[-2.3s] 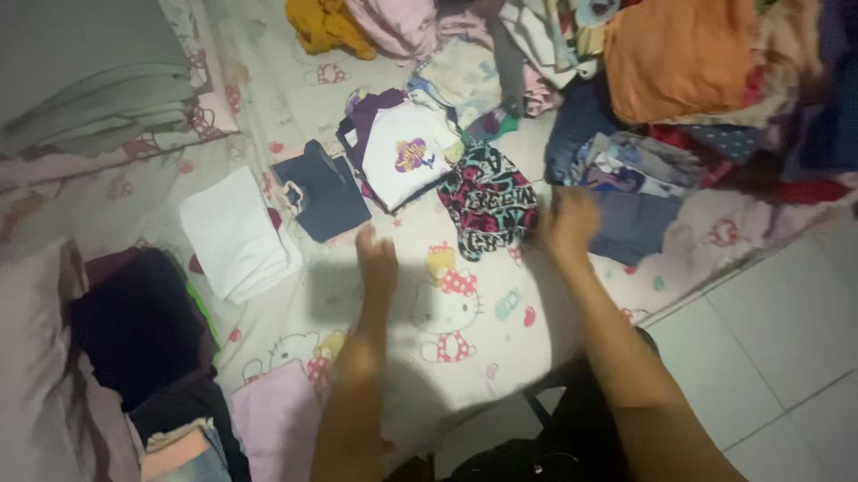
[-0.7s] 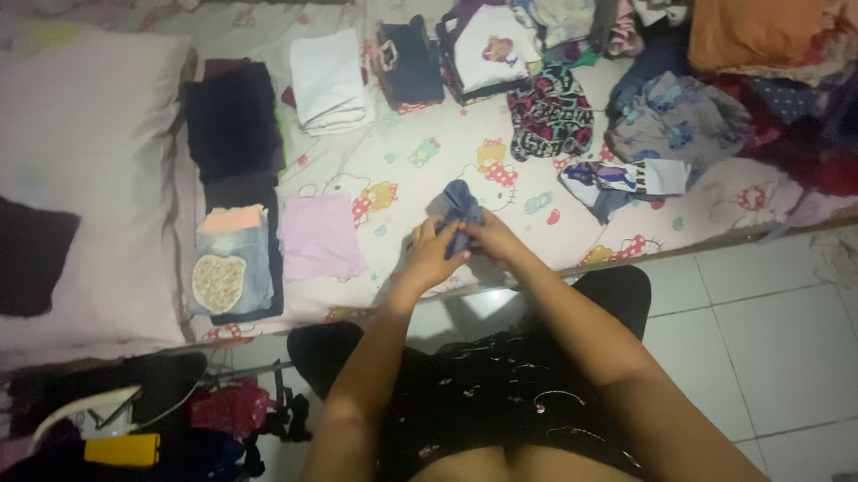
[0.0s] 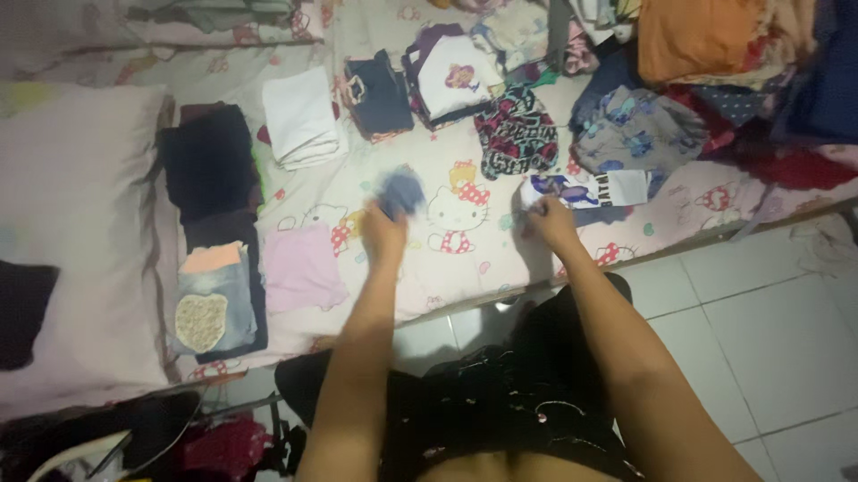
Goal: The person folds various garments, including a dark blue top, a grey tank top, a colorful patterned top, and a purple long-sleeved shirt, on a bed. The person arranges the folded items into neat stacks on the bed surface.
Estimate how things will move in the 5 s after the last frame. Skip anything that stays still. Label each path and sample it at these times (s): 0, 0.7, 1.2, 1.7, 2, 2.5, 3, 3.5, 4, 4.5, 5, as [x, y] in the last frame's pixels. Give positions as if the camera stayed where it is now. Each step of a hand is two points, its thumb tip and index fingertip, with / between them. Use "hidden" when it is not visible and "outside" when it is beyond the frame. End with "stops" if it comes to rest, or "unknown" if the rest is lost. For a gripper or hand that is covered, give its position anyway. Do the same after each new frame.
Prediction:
small blue shorts: [398, 194] [334, 166] stops
white printed shirt with long blue sleeves: [590, 194] [439, 243] [401, 267] [401, 269] [432, 257] [417, 251] [413, 249] [415, 254] [416, 263] [417, 265] [431, 239]
left hand: [403, 210]/[377, 198] [413, 219]/[420, 210] [338, 251]/[337, 239] [351, 261]/[351, 241] [357, 272]/[366, 237] [361, 262]/[346, 263] [383, 284]/[350, 274] [363, 291]/[345, 292] [345, 301]/[337, 306] [337, 254]/[323, 255] [359, 232]/[349, 228]
right hand: [530, 215]/[537, 205] [443, 237]/[438, 208] [443, 282]/[441, 281] [491, 232]/[488, 221] [523, 195]/[525, 194] [491, 219]/[501, 216] [487, 261]/[496, 257] [490, 229]/[503, 230] [491, 253]/[501, 235] [485, 223]/[499, 224] [503, 198]/[515, 191]

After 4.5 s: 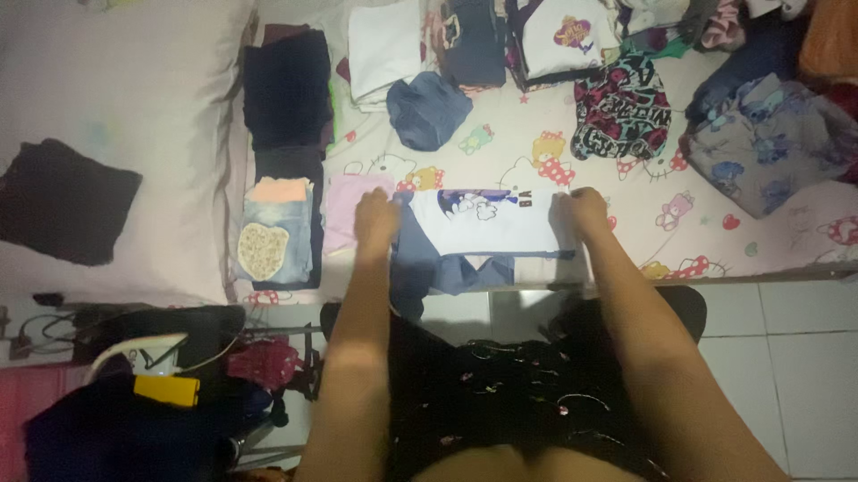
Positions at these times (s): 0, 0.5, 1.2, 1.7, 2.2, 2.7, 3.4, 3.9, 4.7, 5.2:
small blue shorts: [428, 111] [428, 111] [428, 111] [428, 111] [428, 111] [428, 111] [426, 94] [436, 111] [506, 177] [496, 185]
white printed shirt with long blue sleeves: [476, 228] [501, 187] [475, 187] [482, 174] [474, 184] [480, 166] [492, 145] [505, 136] [534, 168] [534, 168]
left hand: [398, 203]/[383, 201] [422, 184]/[413, 178] [432, 265]/[417, 256] [450, 194]/[452, 181] [407, 252]/[420, 238] [423, 204]/[423, 194] [445, 159]/[447, 139] [463, 145]/[461, 133] [465, 179]/[445, 127] [489, 153]/[496, 132]
right hand: [557, 196]/[572, 199] [584, 172]/[599, 166] [437, 308]/[439, 273] [543, 170]/[541, 172] [494, 271]/[492, 261] [576, 170]/[570, 168] [542, 191]/[547, 180] [523, 194]/[525, 184] [539, 160]/[533, 151] [527, 186]/[505, 197]

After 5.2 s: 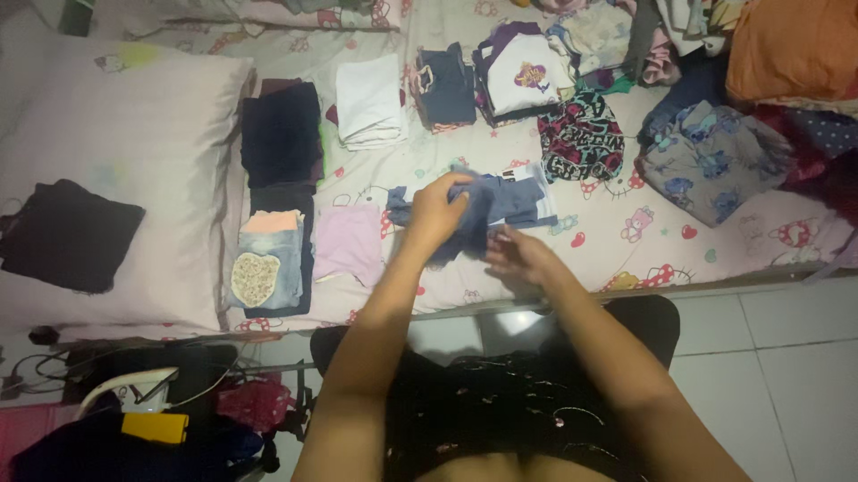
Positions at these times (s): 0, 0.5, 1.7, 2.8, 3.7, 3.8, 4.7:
small blue shorts: [466, 217] [481, 213] [462, 236] [476, 216] [493, 201] [517, 200] hidden
white printed shirt with long blue sleeves: [504, 201] [504, 201] [504, 201] [504, 201] [500, 137] [532, 115] [582, 134]
left hand: [465, 194]/[470, 176] [431, 213]/[440, 190] [419, 284]/[424, 270] [432, 224]/[424, 219] [467, 218]/[451, 199] [503, 221]/[482, 185] [498, 197]/[504, 178]
right hand: [504, 223]/[486, 234] [527, 229]/[525, 217] [516, 280]/[512, 267] [521, 224]/[533, 207] [507, 212]/[503, 201] [524, 206]/[514, 204] [517, 260]/[514, 260]

